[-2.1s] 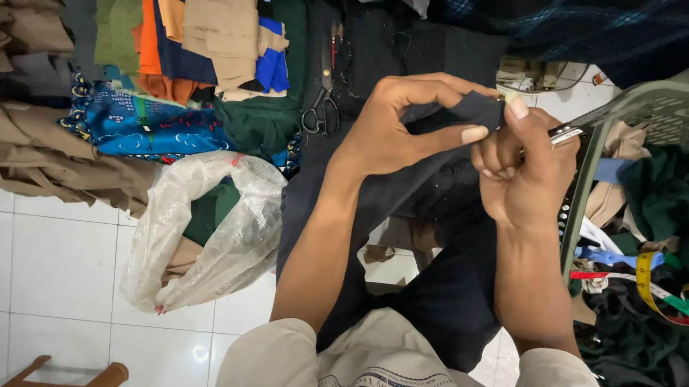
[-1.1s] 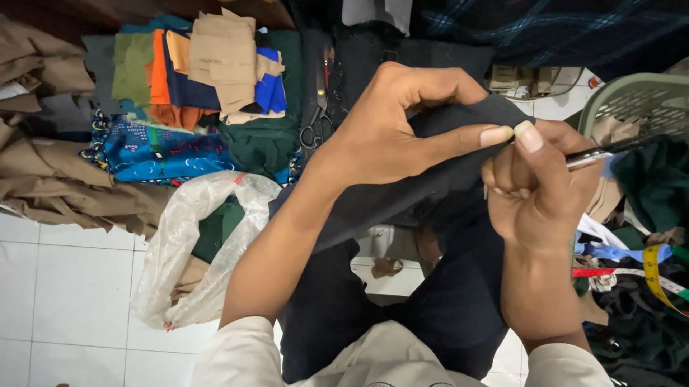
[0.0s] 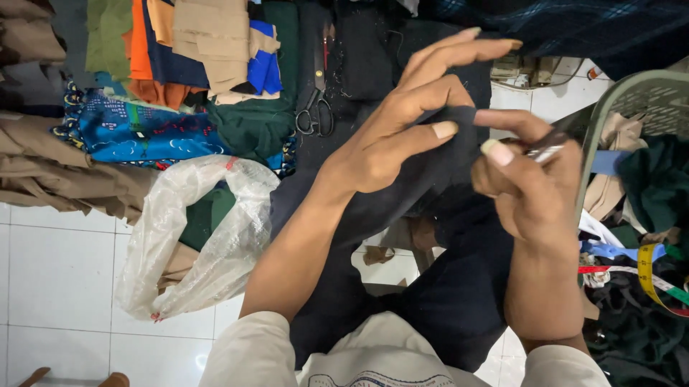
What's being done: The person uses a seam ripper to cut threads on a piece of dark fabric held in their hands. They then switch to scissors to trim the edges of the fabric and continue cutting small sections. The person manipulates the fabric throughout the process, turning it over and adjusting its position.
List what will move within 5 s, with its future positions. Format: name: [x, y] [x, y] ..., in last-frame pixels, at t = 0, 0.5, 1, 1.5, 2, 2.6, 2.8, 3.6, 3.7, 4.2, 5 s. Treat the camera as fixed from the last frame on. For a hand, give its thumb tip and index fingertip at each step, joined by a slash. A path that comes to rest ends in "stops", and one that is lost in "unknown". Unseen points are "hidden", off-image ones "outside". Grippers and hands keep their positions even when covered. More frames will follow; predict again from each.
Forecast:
dark navy fabric piece: [396, 193] [397, 196] [388, 197] [386, 191] [387, 203] [388, 205] [385, 203] [384, 194] stops
small metal thread snips: [547, 149] [552, 144] [569, 138] [567, 134] [565, 134] [548, 132] [562, 125] [506, 140] stops
left hand: [453, 130]/[467, 137] [451, 141]/[456, 150] [470, 146]/[450, 141] [471, 123]/[435, 127] [475, 160]/[472, 139] [470, 182]/[484, 165] [470, 166]/[484, 141] [466, 138]/[468, 102] [467, 139]/[469, 103] [472, 144]/[474, 109] [471, 146]/[476, 111]
right hand: [492, 147]/[474, 117] [486, 139]/[487, 156] [507, 129]/[509, 148] [501, 127]/[505, 145] [502, 125]/[508, 142] [491, 126]/[494, 146] [616, 108]/[492, 122] [518, 122]/[523, 186] [518, 124]/[519, 185] [514, 122]/[529, 187] [511, 121]/[525, 189]

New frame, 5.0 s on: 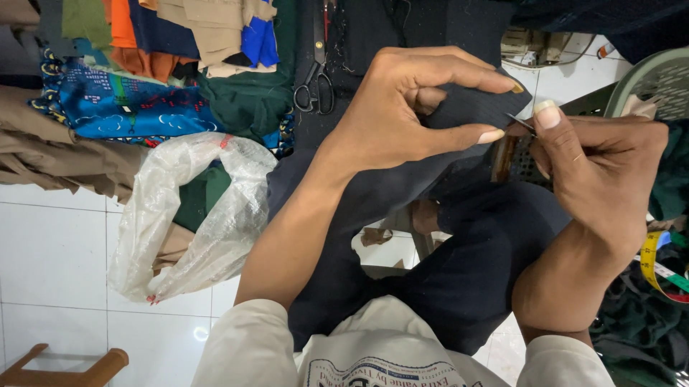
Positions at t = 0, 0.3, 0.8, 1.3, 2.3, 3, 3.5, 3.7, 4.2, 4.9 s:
right hand: [544, 102]/[550, 178] [545, 103]/[551, 179] [543, 103]/[551, 176] [543, 102]/[564, 179] [544, 104]/[542, 169] [540, 101]/[563, 180] [539, 97]/[562, 178] [539, 99]/[562, 179] [539, 95]/[553, 172] [539, 98]/[567, 177]

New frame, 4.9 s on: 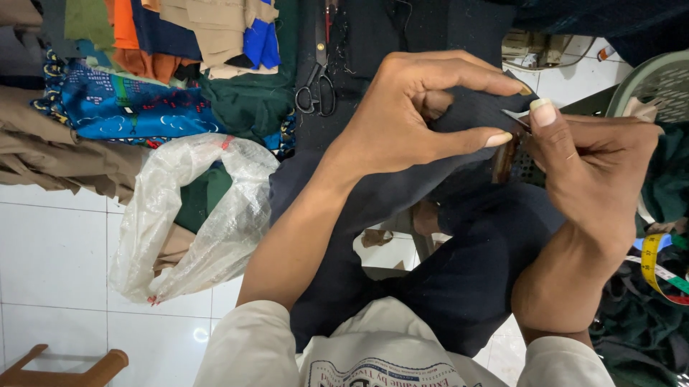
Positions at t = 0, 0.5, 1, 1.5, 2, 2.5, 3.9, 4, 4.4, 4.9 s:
small metal thread snips: [524, 124] [521, 122] [519, 121] [518, 120] [518, 119] [516, 119] stops
right hand: [540, 101]/[568, 179] [537, 100]/[560, 179] [533, 101]/[555, 180] [532, 100]/[548, 179] [534, 101]/[556, 181] [532, 101]/[544, 180] [531, 98]/[548, 176] [532, 100]/[550, 176] [530, 97]/[546, 177] [531, 95]/[540, 175]

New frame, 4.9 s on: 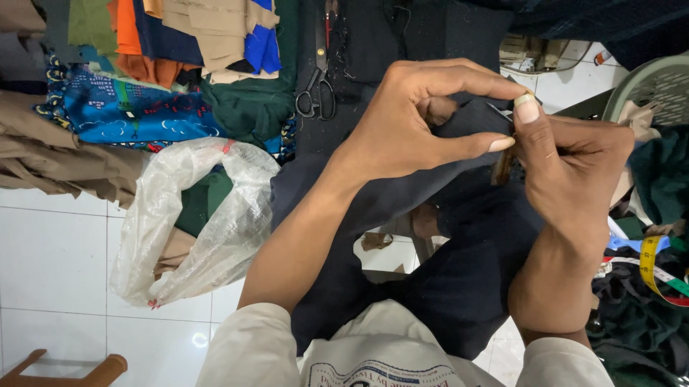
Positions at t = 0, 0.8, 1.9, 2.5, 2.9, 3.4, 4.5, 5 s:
left hand: [507, 139]/[519, 97] [507, 141]/[520, 98] [506, 141]/[519, 95] [508, 147]/[522, 99] [508, 148]/[524, 98] [491, 118]/[524, 92] [492, 124]/[527, 90] [490, 123]/[528, 88]

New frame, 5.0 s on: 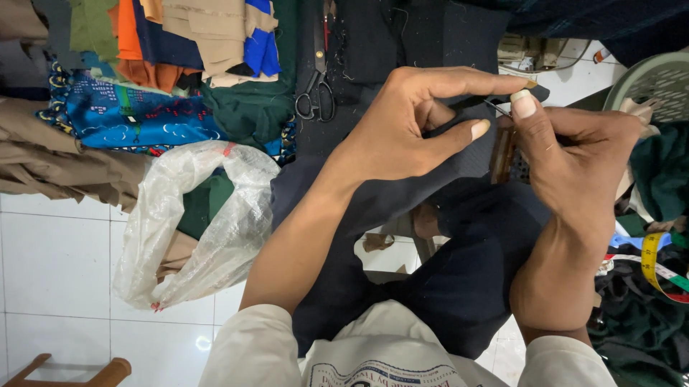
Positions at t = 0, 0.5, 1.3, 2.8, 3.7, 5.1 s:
dark navy fabric piece: [398, 193] [398, 194] [399, 194] [417, 196] [409, 184] [406, 188]
small metal thread snips: [508, 115] [507, 114] [520, 118] [551, 128] [578, 139] [532, 110]
left hand: [486, 122]/[522, 87] [487, 123]/[519, 86] [487, 119]/[518, 76] [506, 125]/[537, 45] [503, 108]/[508, 99] [508, 104]/[508, 93]
right hand: [520, 95]/[545, 169] [520, 96]/[534, 165] [536, 95]/[546, 162] [502, 115]/[498, 120] [529, 108]/[528, 113] [548, 104]/[537, 168]

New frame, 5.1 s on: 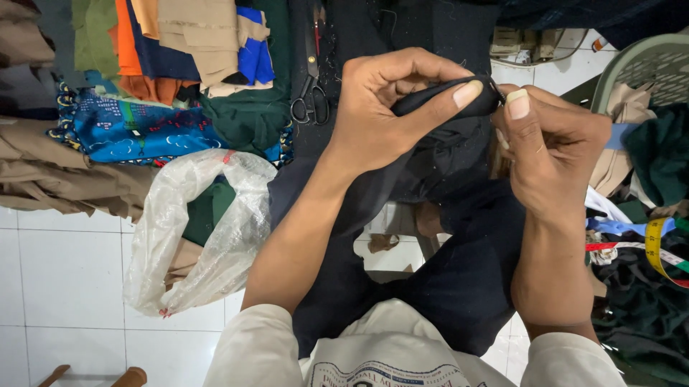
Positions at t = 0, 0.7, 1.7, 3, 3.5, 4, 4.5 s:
small metal thread snips: [502, 99] [501, 98] [501, 98] [549, 110] [521, 104] [515, 102] [511, 101]
left hand: [472, 94]/[472, 83] [474, 93]/[474, 82] [472, 93]/[472, 82] [482, 101]/[476, 75] [476, 100]/[473, 68] stops
right hand: [514, 91]/[513, 155] [510, 92]/[515, 155] [512, 93]/[520, 160] [500, 98]/[505, 109] [540, 84]/[529, 149] [531, 84]/[532, 158] [528, 85]/[533, 159]

